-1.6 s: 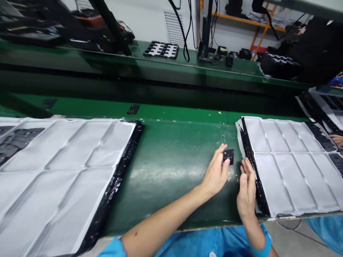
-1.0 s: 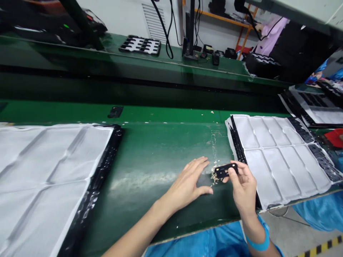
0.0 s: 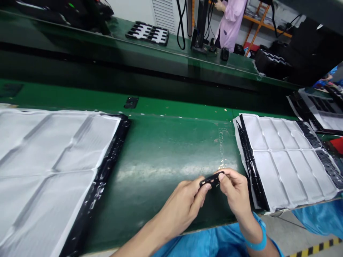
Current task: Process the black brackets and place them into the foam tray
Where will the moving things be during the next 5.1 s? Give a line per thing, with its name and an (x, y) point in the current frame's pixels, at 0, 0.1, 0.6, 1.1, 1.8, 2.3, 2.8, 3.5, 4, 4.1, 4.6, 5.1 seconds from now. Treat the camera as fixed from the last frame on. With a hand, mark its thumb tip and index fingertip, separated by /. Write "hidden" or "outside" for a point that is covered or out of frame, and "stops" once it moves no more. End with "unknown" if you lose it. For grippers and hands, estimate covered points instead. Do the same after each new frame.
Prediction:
black plastic bracket: (212, 180) (211, 181) (209, 179) (210, 178) (212, 177) (211, 177) (214, 172) (211, 176) (218, 177) (213, 177) (208, 174) (205, 175)
left hand: (209, 185)/(203, 203) (208, 184)/(202, 203) (207, 182)/(201, 200) (208, 180)/(201, 198) (210, 180)/(203, 196) (209, 178)/(202, 195) (210, 174)/(210, 183) (205, 169)/(214, 180) (207, 178)/(213, 179) (205, 177)/(213, 176) (201, 183)/(208, 180) (198, 172)/(204, 176)
right hand: (219, 172)/(214, 181) (217, 173)/(213, 181) (216, 173)/(211, 180) (218, 173)/(213, 181) (219, 173)/(212, 180) (218, 176)/(212, 180) (220, 172)/(218, 182) (217, 179)/(212, 185) (217, 183)/(217, 183) unknown

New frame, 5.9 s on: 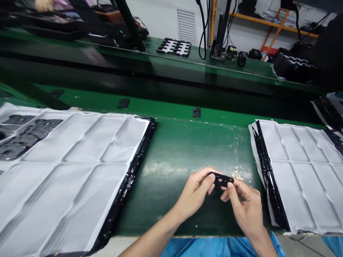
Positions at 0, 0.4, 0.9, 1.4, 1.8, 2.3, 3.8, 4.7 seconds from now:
black plastic bracket: (221, 180) (220, 180) (227, 175) (222, 181) (222, 185) (220, 188) (217, 191) (217, 193)
left hand: (216, 174)/(221, 181) (215, 176)/(220, 182) (203, 181)/(217, 180) (219, 178)/(218, 192) (220, 184)/(219, 192) (214, 190)/(215, 199) (211, 184)/(208, 199) (212, 186)/(208, 201)
right hand: (228, 184)/(222, 187) (228, 185)/(222, 188) (235, 178)/(230, 177) (231, 181)/(227, 179) (231, 182)/(226, 180) (227, 182)/(219, 185) (225, 186)/(220, 189) (224, 189)/(218, 188)

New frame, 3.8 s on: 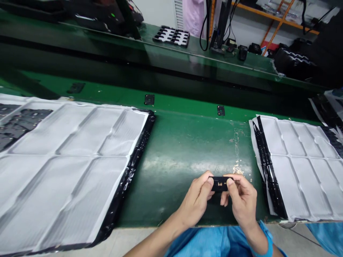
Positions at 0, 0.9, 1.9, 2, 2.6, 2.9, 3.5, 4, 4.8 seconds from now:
black plastic bracket: (220, 183) (220, 185) (218, 190) (217, 190) (215, 187) (213, 186) (200, 146) (197, 128) (197, 128)
black plastic bracket: (149, 100) (149, 100) (149, 100) (149, 100) (149, 100) (149, 100) (149, 100) (179, 100) (228, 154)
left hand: (214, 176)/(211, 191) (214, 179)/(211, 193) (213, 186)/(211, 204) (212, 185)/(210, 202) (208, 180)/(206, 197) (208, 178)/(204, 196) (198, 141)/(197, 149) (183, 106)/(176, 106) (213, 171)/(212, 180)
right hand: (228, 179)/(222, 181) (227, 181)/(220, 181) (225, 178)/(220, 186) (225, 179)/(219, 185) (222, 177)/(220, 187) (220, 178)/(215, 185) (217, 169)/(215, 163) (215, 176)/(209, 179) (223, 169)/(218, 163)

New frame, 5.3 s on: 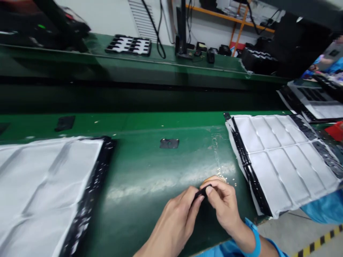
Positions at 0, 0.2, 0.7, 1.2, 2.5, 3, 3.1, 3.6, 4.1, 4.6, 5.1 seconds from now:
black plastic bracket: (203, 192) (210, 192) (212, 191) (209, 186) (232, 195) (235, 193) (236, 193) (252, 181) (237, 188) (230, 189) (231, 179)
left hand: (198, 197)/(197, 209) (202, 198)/(199, 209) (206, 194)/(202, 208) (206, 191)/(206, 198) unknown
right hand: (205, 187)/(197, 192) (206, 186)/(198, 191) (210, 188)/(202, 191) (217, 182)/(210, 183) (215, 182)/(207, 186) (218, 183)/(209, 188) (218, 183)/(209, 188) (234, 174)/(228, 179) (229, 181)/(222, 185) (226, 181)/(218, 185) (228, 176)/(221, 177)

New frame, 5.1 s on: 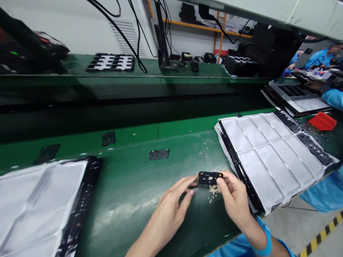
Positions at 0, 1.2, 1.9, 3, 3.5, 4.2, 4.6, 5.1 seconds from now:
black plastic bracket: (210, 178) (208, 190) (203, 191) (200, 197) (202, 202) (195, 206) (184, 200) (159, 158)
left hand: (197, 190)/(203, 181) (202, 189)/(206, 192) (196, 185)/(203, 191) (195, 194)/(201, 195) (196, 201)/(203, 203) (188, 203)/(191, 209) (178, 198)/(177, 204) (154, 159)/(151, 158)
right hand: (219, 178)/(214, 180) (215, 181)/(213, 194) (211, 186)/(206, 195) (207, 189)/(203, 198) (209, 188)/(211, 202) (202, 192)/(204, 207) (185, 199)/(188, 204) (183, 209)/(177, 215)

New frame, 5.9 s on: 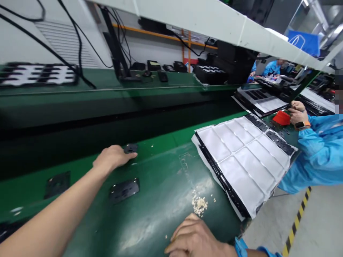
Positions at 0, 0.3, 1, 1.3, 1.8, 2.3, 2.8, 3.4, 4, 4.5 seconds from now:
black plastic bracket: (130, 149) (176, 195) outside outside outside outside outside outside outside (155, 253)
left hand: (136, 152)/(125, 157) (169, 196)/(164, 200) (177, 248)/(180, 251) (172, 249)/(177, 253) (171, 247)/(177, 251) (173, 247)/(179, 253) (173, 247)/(179, 252) (173, 246)/(178, 255) (173, 244)/(178, 254) (175, 236)/(180, 249)
right hand: outside (184, 220)/(183, 193) (187, 225)/(178, 227) (185, 228)/(176, 230) (183, 223)/(175, 230) (183, 222)/(177, 229) (185, 222)/(178, 227) (186, 224)/(178, 229) (185, 221)/(180, 229) (192, 220)/(182, 220)

